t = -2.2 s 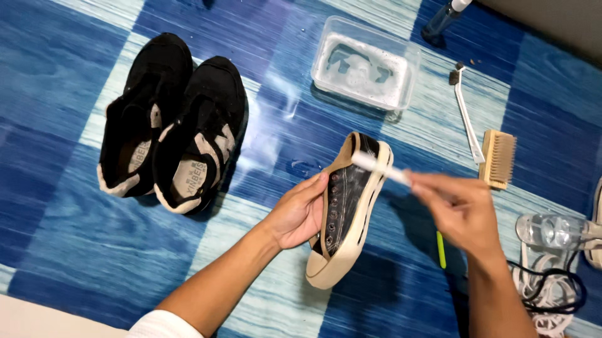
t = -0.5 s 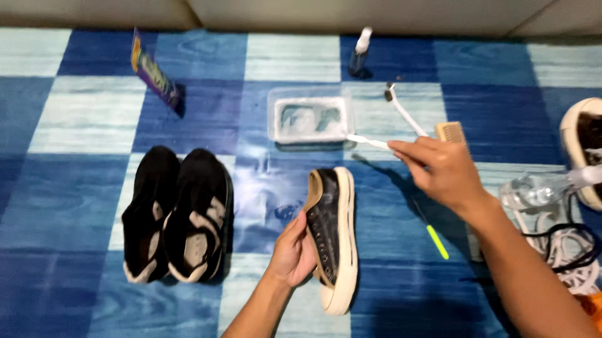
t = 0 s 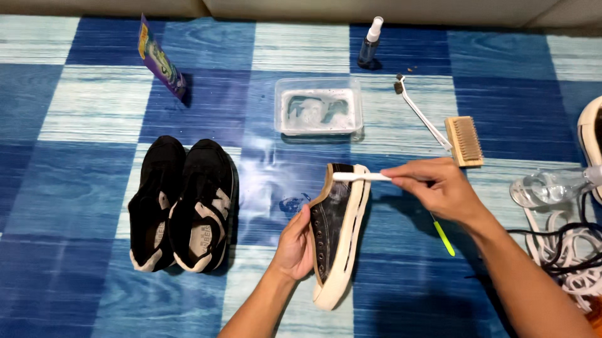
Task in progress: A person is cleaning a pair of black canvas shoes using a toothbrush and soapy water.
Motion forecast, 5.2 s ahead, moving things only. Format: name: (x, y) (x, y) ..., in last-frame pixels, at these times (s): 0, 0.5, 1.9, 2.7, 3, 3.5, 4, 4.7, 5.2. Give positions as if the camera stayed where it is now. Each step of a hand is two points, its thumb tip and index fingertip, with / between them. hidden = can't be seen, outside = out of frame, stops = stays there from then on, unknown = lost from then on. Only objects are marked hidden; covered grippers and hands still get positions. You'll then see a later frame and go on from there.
black canvas sneaker with cream sole: (339, 233) (339, 233) (338, 234) (343, 236) (343, 240) stops
white toothbrush: (380, 177) (377, 197) (379, 204) (394, 174) (392, 197) (399, 195) (402, 188) (397, 185) (400, 190)
left hand: (308, 208)/(330, 199) (308, 207)/(334, 195) (307, 209)/(332, 201) (310, 214)/(334, 212) (311, 215)/(336, 212) (310, 216)/(336, 213) (310, 218)/(335, 219) (314, 223)/(337, 219) (315, 223)/(337, 222)
right hand: (393, 187)/(381, 178) (395, 191)/(383, 182) (400, 205)/(387, 194) (413, 192)/(398, 179) (414, 196)/(399, 183) (422, 199)/(412, 188) (421, 195)/(411, 187) (417, 198)/(405, 183) (424, 199)/(410, 184)

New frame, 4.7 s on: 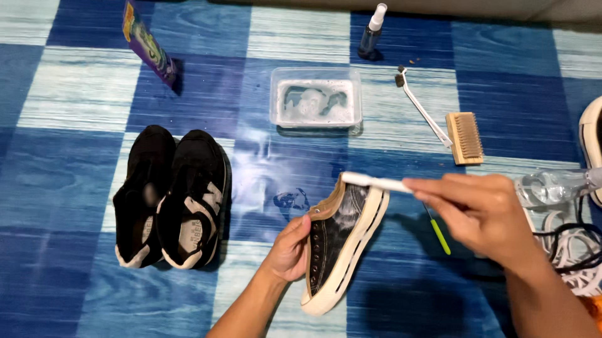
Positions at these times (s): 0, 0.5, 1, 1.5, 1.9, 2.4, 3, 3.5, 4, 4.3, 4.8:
black canvas sneaker with cream sole: (340, 241) (340, 242) (340, 241) (340, 241) (340, 241) (338, 241) (339, 241) (330, 230) (330, 229) stops
white toothbrush: (397, 185) (400, 190) (395, 191) (394, 176) (395, 175) (384, 184) (404, 183) (357, 241) (366, 210) (363, 210) (361, 218)
left hand: (309, 220)/(333, 217) (310, 220)/(333, 220) (310, 219)/(333, 219) (309, 219)/(333, 218) (309, 220)/(333, 214) (307, 218)/(329, 209) (308, 219)/(330, 219) (296, 204)/(320, 200) (297, 203)/(322, 197) (298, 201)/(319, 192) (300, 204)/(325, 197)
right hand: (418, 198)/(405, 183) (425, 200)/(411, 185) (418, 199)/(405, 183) (416, 184)/(404, 174) (416, 184)/(407, 173) (402, 194)/(390, 182) (425, 195)/(415, 183) (383, 247)/(366, 235) (386, 222)/(374, 211) (387, 222)/(371, 216) (385, 230)/(368, 225)

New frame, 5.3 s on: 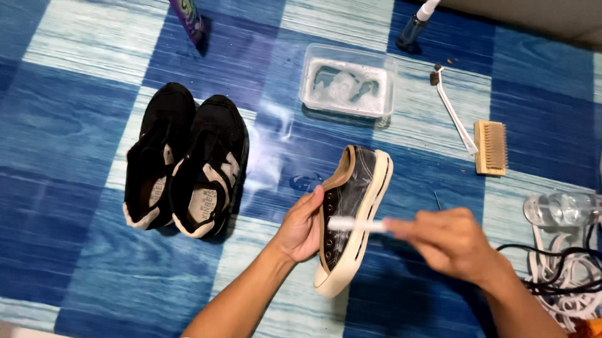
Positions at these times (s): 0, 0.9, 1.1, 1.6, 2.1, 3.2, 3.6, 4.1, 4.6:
white toothbrush: (378, 225) (373, 218) (377, 206) (376, 219) (384, 214) (388, 223) (376, 251) (378, 212) (381, 240)
left hand: (323, 189)/(348, 184) (317, 183)/(352, 178) (317, 183)/(353, 177) (308, 178)/(354, 176) (332, 188)/(354, 177) stops
right hand: (404, 230)/(389, 218) (400, 218)/(382, 207) (400, 214)/(385, 201) (403, 219)/(383, 209) (409, 226)/(388, 214) (412, 240)/(389, 228) (397, 242)/(375, 238) (397, 225)/(377, 216) (407, 241)/(381, 231)

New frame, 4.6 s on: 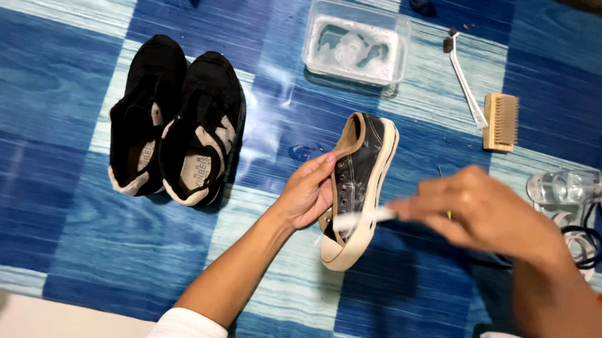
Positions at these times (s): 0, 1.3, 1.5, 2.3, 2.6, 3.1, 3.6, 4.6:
black canvas sneaker with cream sole: (358, 190) (405, 191) (444, 179) (385, 194) (379, 193) (372, 190) (378, 198) (353, 181)
white toothbrush: (384, 214) (410, 75) (411, 71) (435, 83) (439, 86) (443, 90) (442, 83) (447, 133)
left hand: (334, 158)/(354, 147) (369, 162)/(405, 168) (424, 196)/(420, 194) (358, 166)/(387, 185) (353, 166)/(382, 176) (343, 163)/(371, 176) (355, 170)/(378, 182) (310, 162)/(289, 170)
right hand: (411, 215)/(384, 204) (429, 87)/(417, 84) (423, 89)/(413, 82) (449, 93)/(434, 91) (451, 99)/(437, 98) (461, 101)/(445, 105) (465, 88)/(444, 85) (482, 134)/(459, 128)

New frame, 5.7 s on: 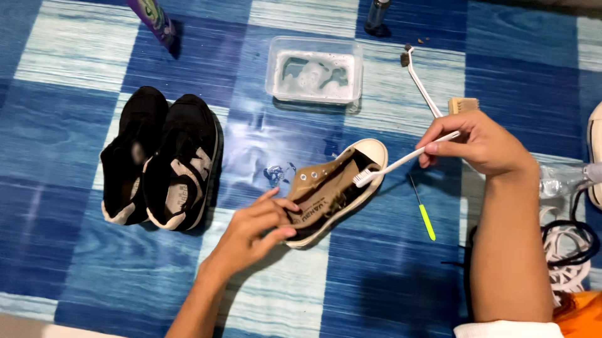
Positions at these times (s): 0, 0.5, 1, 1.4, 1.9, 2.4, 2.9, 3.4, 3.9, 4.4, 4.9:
black canvas sneaker with cream sole: (333, 193) (349, 182) (340, 173) (331, 163) (325, 162) (321, 161) (325, 162) stops
white toothbrush: (407, 158) (421, 155) (417, 154) (385, 158) (361, 179) (360, 176) (359, 190) (360, 184) (359, 192) (359, 178) (353, 171)
left hand: (294, 232)/(285, 234) (353, 244)/(342, 212) (340, 182)/(348, 184) (315, 174)/(333, 171) (300, 170)/(318, 157) (298, 169)/(316, 159) (301, 172)/(325, 161) (301, 172)/(321, 163) (299, 172)/(324, 158) (298, 171)/(319, 157) (302, 173)/(321, 169)
right hand: (426, 149)/(419, 153) (442, 148)/(430, 150) (433, 154)/(426, 149) (398, 161)/(397, 156) (377, 179)/(359, 174) (375, 177)/(358, 172) (376, 185)/(356, 183) (377, 182)/(358, 176) (375, 184)/(358, 182) (372, 183)/(357, 176) (374, 179)/(352, 173)

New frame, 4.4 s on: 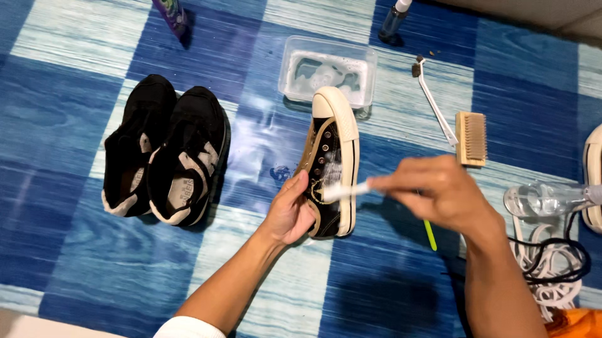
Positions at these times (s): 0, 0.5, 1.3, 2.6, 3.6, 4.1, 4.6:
white toothbrush: (371, 186) (365, 179) (363, 184) (374, 172) (378, 169) (376, 175) (371, 184)
right hand: (383, 191)/(370, 183) (386, 188)/(365, 180) (381, 189)/(364, 181) (390, 180)/(376, 170) (391, 183)/(377, 172) (391, 184)/(376, 179) (387, 190)/(372, 179)

